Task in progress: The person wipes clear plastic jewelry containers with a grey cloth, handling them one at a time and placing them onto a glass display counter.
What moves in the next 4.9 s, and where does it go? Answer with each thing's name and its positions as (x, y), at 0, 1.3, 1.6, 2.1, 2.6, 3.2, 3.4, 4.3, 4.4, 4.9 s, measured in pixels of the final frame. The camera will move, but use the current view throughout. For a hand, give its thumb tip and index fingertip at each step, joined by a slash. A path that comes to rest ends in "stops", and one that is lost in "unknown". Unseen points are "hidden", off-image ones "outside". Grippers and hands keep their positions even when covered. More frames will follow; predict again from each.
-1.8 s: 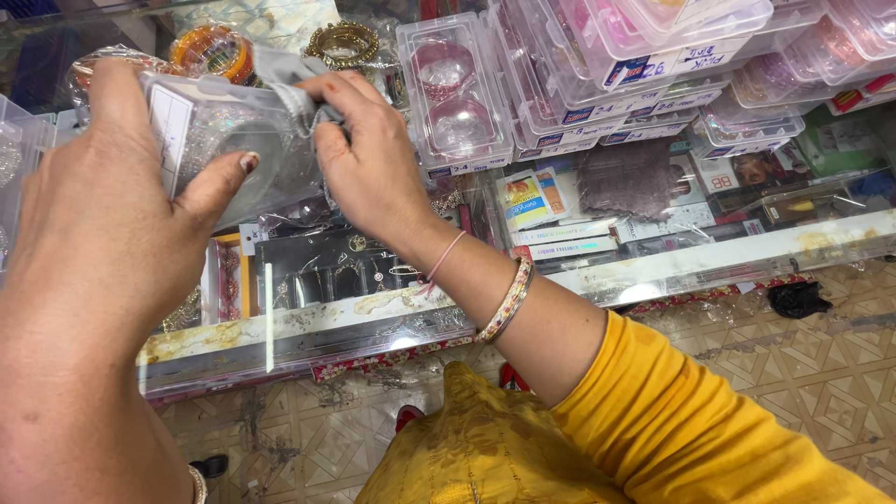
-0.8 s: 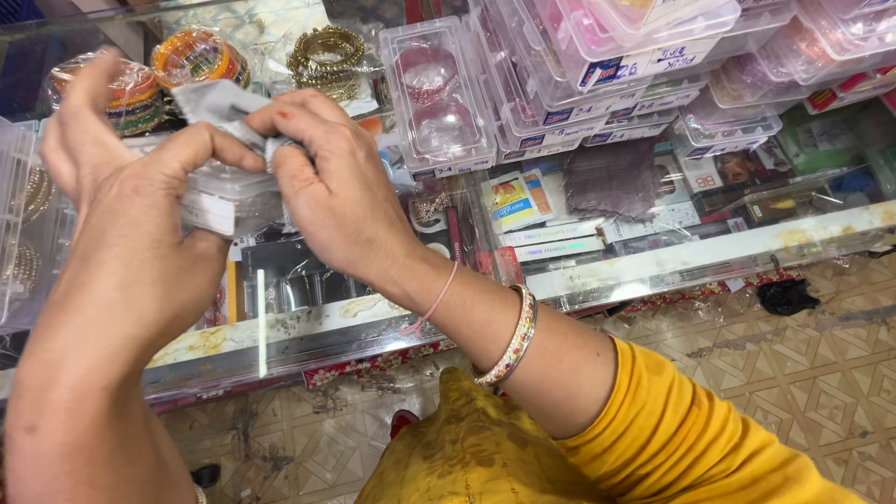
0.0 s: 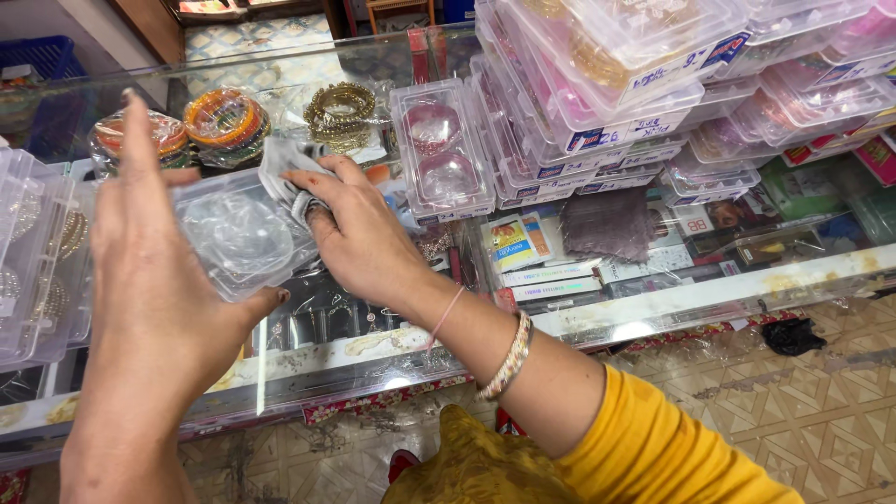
grey cloth: (291, 175) (375, 109) (345, 91) (348, 87) (346, 106) (314, 34) (353, 59) (381, 153) (398, 163) (380, 141)
clear plastic bangle box: (238, 235) (326, 135) (317, 127) (328, 148) (284, 97) (201, 4) (203, 13) (259, 39) (295, 54) (398, 75)
left hand: (272, 302)/(121, 100) (350, 211)/(316, 26) (333, 191)/(317, 37) (342, 183)/(351, 57) (343, 195)/(329, 65) outside outside (155, 28)/(134, 57) (202, 15)/(167, 40) (337, 50)/(330, 47)
right hand: (316, 212)/(281, 167) (365, 162)/(377, 86) (359, 157)/(375, 56) (363, 168)/(383, 74) (372, 180)/(375, 80) (319, 85)/(344, 8) (347, 111)/(365, 43) (376, 194)/(405, 149) (389, 200)/(430, 147) (430, 207)/(438, 123)

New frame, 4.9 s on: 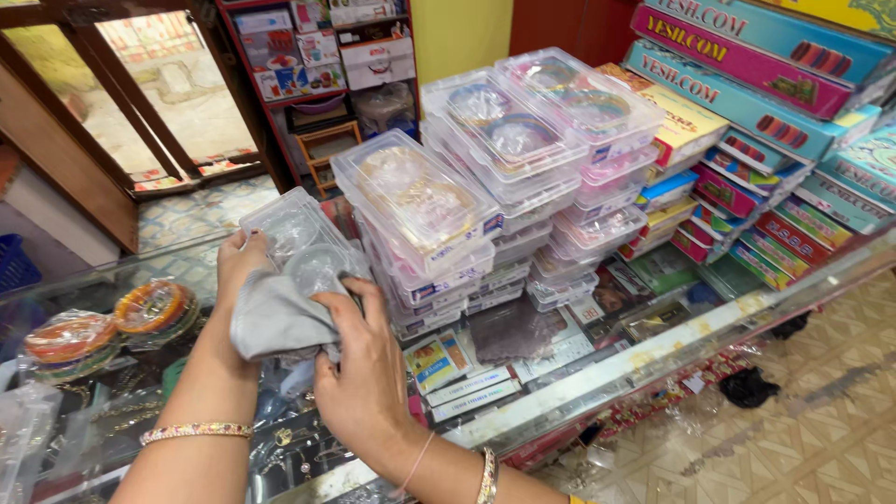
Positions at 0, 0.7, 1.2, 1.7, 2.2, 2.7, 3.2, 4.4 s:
grey cloth: (280, 319) (291, 313) (262, 302) (37, 286) outside outside (11, 183) (166, 251)
clear plastic bangle box: (305, 252) (325, 255) (331, 254) (335, 280) stops
clear plastic bangle box: outside outside outside outside outside outside outside (92, 345)
left hand: (263, 232)/(258, 229) (299, 259)/(282, 234) (269, 257)/(250, 230) (22, 288)/outside outside outside (49, 290)/outside (125, 284)/(128, 262)
right hand: (327, 357)/(323, 298) (343, 315)/(328, 273) (328, 309)/(307, 263) (118, 296)/(107, 266) outside outside (25, 254)/(60, 182) (167, 280)/(179, 263)

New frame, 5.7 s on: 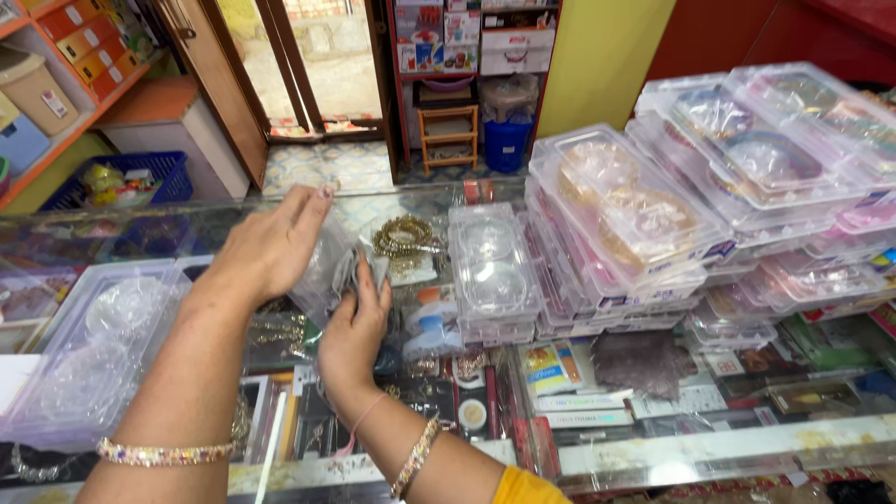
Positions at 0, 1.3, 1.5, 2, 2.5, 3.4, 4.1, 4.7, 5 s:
grey cloth: (357, 277) (350, 267) (370, 248) (386, 288) (365, 305) (346, 245) (339, 246) (333, 300) (338, 315)
clear plastic bangle box: (322, 269) (329, 262) (340, 260) (355, 293) (357, 297) (326, 306) (320, 310) (310, 303) (320, 290)
left hand: (324, 192)/(315, 197) (340, 226)/(325, 193) (355, 238)/(327, 222) (377, 225)/(340, 216) (373, 258)/(350, 221) (362, 229)/(326, 178) (340, 242)/(306, 166) (333, 243)/(347, 209) (329, 232)/(305, 188)
right hand: (349, 293)/(361, 248) (352, 292)/(363, 250) (367, 263)/(387, 223) (399, 290)/(393, 267) (371, 265)/(349, 252) (355, 264)/(368, 232) (351, 273)/(341, 244) (331, 338)/(346, 286) (323, 345)/(356, 276)

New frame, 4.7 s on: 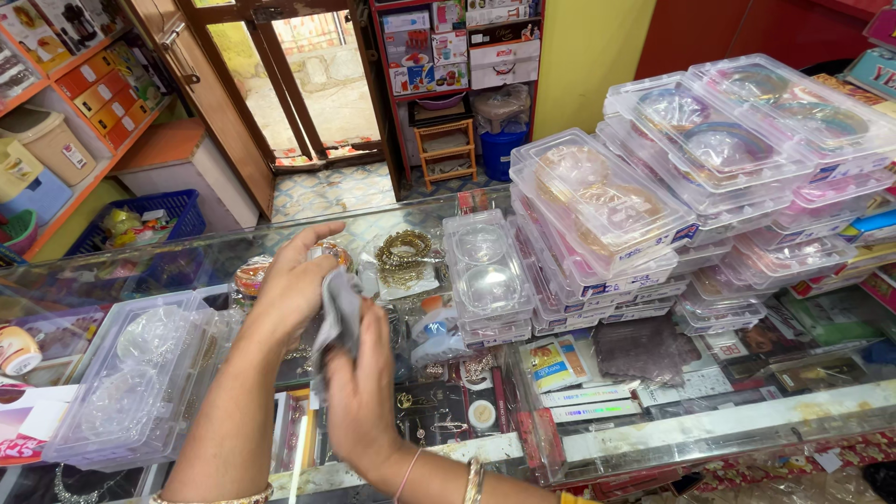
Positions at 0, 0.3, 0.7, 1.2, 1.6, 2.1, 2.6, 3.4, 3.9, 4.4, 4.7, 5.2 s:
grey cloth: (337, 315) (343, 329) (415, 243) (353, 261) (347, 269) (442, 249) (412, 279) (416, 275) (315, 283) (124, 375) (107, 397) (178, 311)
clear plastic bangle box: (316, 319) (323, 306) (358, 281) (344, 269) (353, 252) (375, 252) (443, 242) (475, 240) (490, 248) stops
clear plastic bangle box: (133, 371) (133, 371) (133, 371) (133, 371) (133, 371) (133, 371) (133, 371) (133, 371) (133, 371) (133, 371) (127, 350) (96, 387)
left hand: (335, 263)/(346, 230) (330, 253)/(306, 214) (338, 261)/(352, 259) (309, 266)/(328, 281) (339, 254)/(333, 237) (320, 239)/(339, 226) (420, 240)/(413, 213) (432, 257)/(418, 235) (283, 239)/(304, 206) (192, 407)/(85, 360) (195, 417)/(111, 390) (189, 401)/(124, 347)
right hand: (338, 350)/(348, 301) (331, 358)/(357, 291) (389, 263)/(409, 232) (341, 303)/(362, 217) (377, 315)/(359, 228) (436, 299)/(437, 247) (464, 296)/(443, 238) (460, 291)/(448, 241) (375, 304)/(338, 244) (201, 391)/(155, 330) (182, 402)/(135, 351) (209, 366)/(205, 277)

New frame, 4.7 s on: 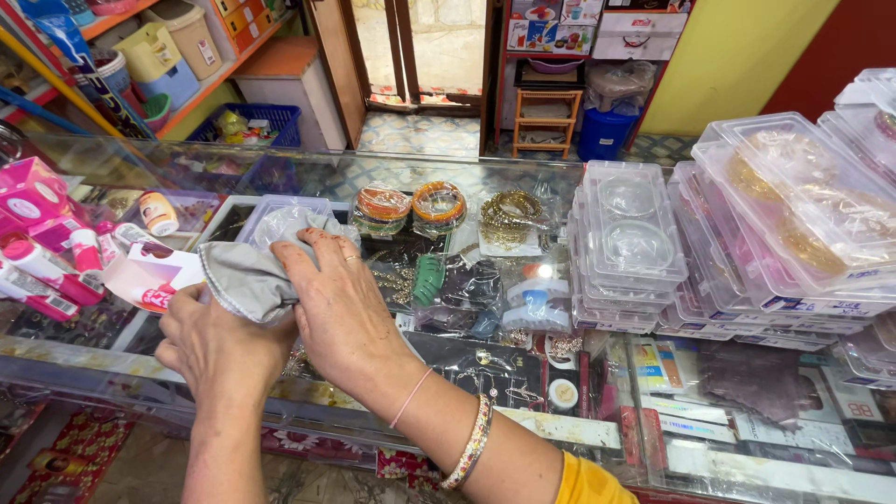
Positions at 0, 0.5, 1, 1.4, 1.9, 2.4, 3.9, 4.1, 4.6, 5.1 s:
grey cloth: (252, 277) (335, 212) (439, 199) (464, 243) (476, 242) (465, 243) (526, 179) (544, 165) (547, 155) (524, 182)
clear plastic bangle box: (280, 238) (301, 261) (464, 247) (486, 257) (491, 270) (506, 267) (555, 233) (574, 241) (559, 242) (552, 194)
left hand: (301, 319)/(236, 274) (313, 302)/(269, 235) (426, 311)/(408, 198) (468, 301)/(413, 196) (448, 226)/(409, 195) (464, 231)/(419, 176) (477, 202)/(476, 167) (494, 197)/(492, 167) (465, 193)/(494, 180) (486, 211)/(463, 164)
right hand: (309, 302)/(281, 241) (348, 274)/(366, 185) (443, 234)/(446, 185) (476, 254)/(472, 226) (467, 258)/(454, 235) (477, 263)/(468, 237) (536, 195)/(513, 135) (564, 184)/(533, 125) (559, 196)/(523, 135) (533, 198)/(524, 147)

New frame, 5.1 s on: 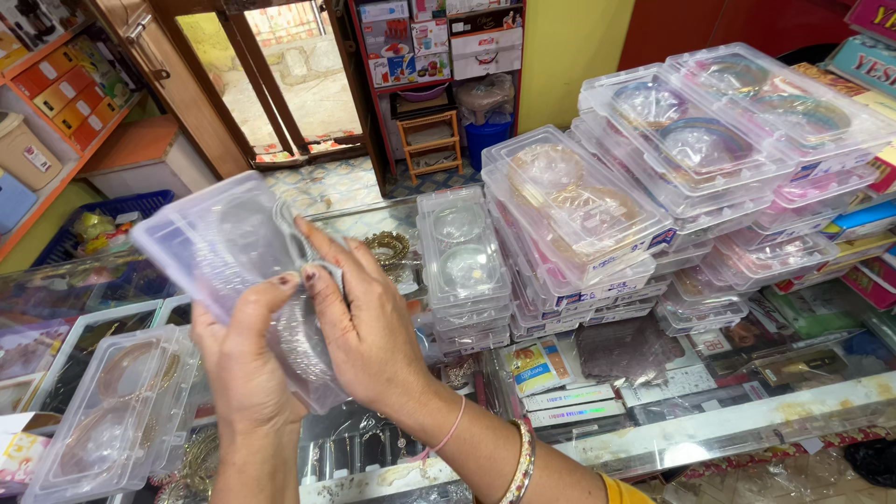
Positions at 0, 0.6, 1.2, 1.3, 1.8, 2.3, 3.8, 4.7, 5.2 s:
grey cloth: (305, 252) (327, 282) (304, 289) (318, 280) (366, 288) (416, 305) hidden (571, 393) (239, 323)
clear plastic bangle box: (259, 287) (185, 289) (154, 272) (151, 271) (180, 276) (328, 227) (444, 236) (461, 238) (461, 238)
left hand: (283, 286)/(259, 242) (229, 294)/(125, 275) (180, 254)/(66, 282) (166, 234)/(70, 259) (170, 225)/(125, 228) (327, 207)/(268, 185) (431, 264)/(410, 217) (411, 263)/(378, 207) (232, 301)/(192, 254)
right hand: (310, 267)/(302, 217) (335, 283)/(321, 261) (325, 327)/(312, 284) (323, 346)/(286, 289) (360, 349)/(340, 321) (381, 303)/(409, 253) (470, 327)/(480, 265) (436, 314)/(437, 270) (239, 332)/(234, 284)

